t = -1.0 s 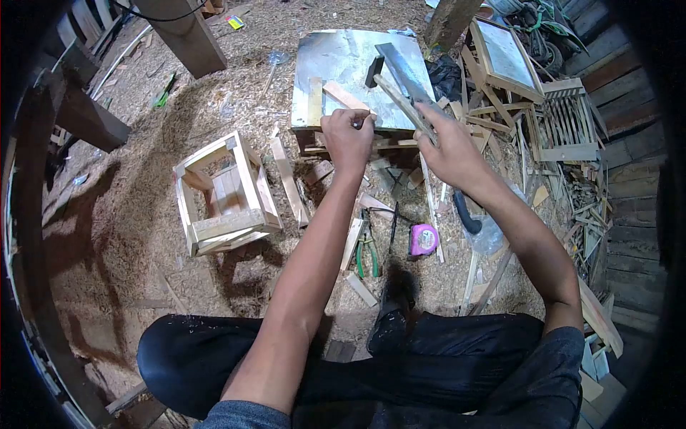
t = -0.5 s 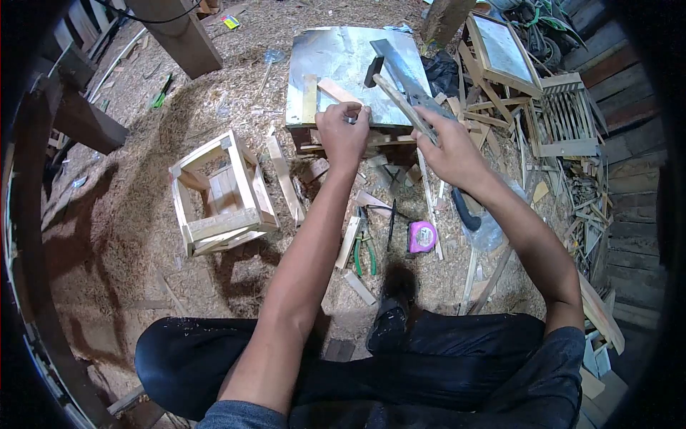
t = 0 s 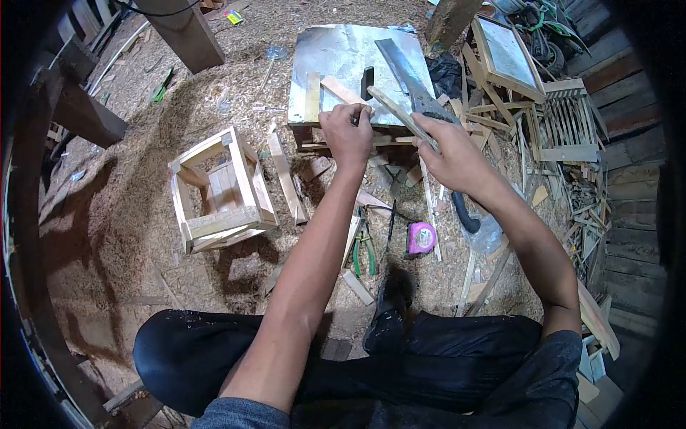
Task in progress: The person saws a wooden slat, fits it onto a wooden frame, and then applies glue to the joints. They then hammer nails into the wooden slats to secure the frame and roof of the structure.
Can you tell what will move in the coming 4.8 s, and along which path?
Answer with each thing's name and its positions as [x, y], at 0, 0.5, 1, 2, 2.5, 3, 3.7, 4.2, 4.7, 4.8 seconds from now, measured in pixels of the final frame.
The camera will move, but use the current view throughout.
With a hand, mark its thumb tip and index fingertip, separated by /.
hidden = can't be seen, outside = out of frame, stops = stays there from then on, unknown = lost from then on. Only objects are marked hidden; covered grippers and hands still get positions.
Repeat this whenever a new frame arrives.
hammer with wooden handle: [396, 108] [392, 112] [389, 92] [367, 83] [400, 80] [395, 105] [381, 104] [380, 107] stops
short pale pinkish wooden slat: [344, 93] [344, 94] [345, 93] [350, 97] [356, 104] [336, 102] stops
left hand: [366, 110]/[362, 109] [367, 111]/[363, 110] [369, 112]/[363, 112] [341, 96]/[336, 88] [354, 108]/[358, 98] [334, 107]/[324, 95] [334, 109]/[324, 99] stops
right hand: [420, 141]/[416, 116] [421, 141]/[412, 113] [423, 139]/[412, 111] [370, 120]/[383, 103] [413, 119]/[416, 99] [419, 146]/[418, 119] [410, 146]/[405, 116] [410, 151]/[403, 118] [407, 153]/[403, 118] [406, 158]/[401, 124]

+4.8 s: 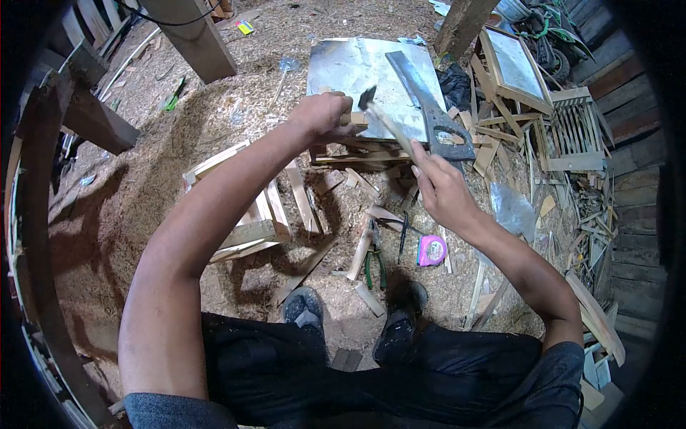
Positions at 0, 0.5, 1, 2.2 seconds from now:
hammer with wooden handle: [391, 127] [391, 134] [422, 97] [428, 85]
left hand: [351, 126]/[340, 116] [350, 126]/[340, 115] [351, 124]/[341, 112] [349, 114]/[350, 96]
right hand: [420, 174]/[415, 141] [421, 172]/[414, 138] [427, 132]/[435, 121] [429, 117]/[439, 106]

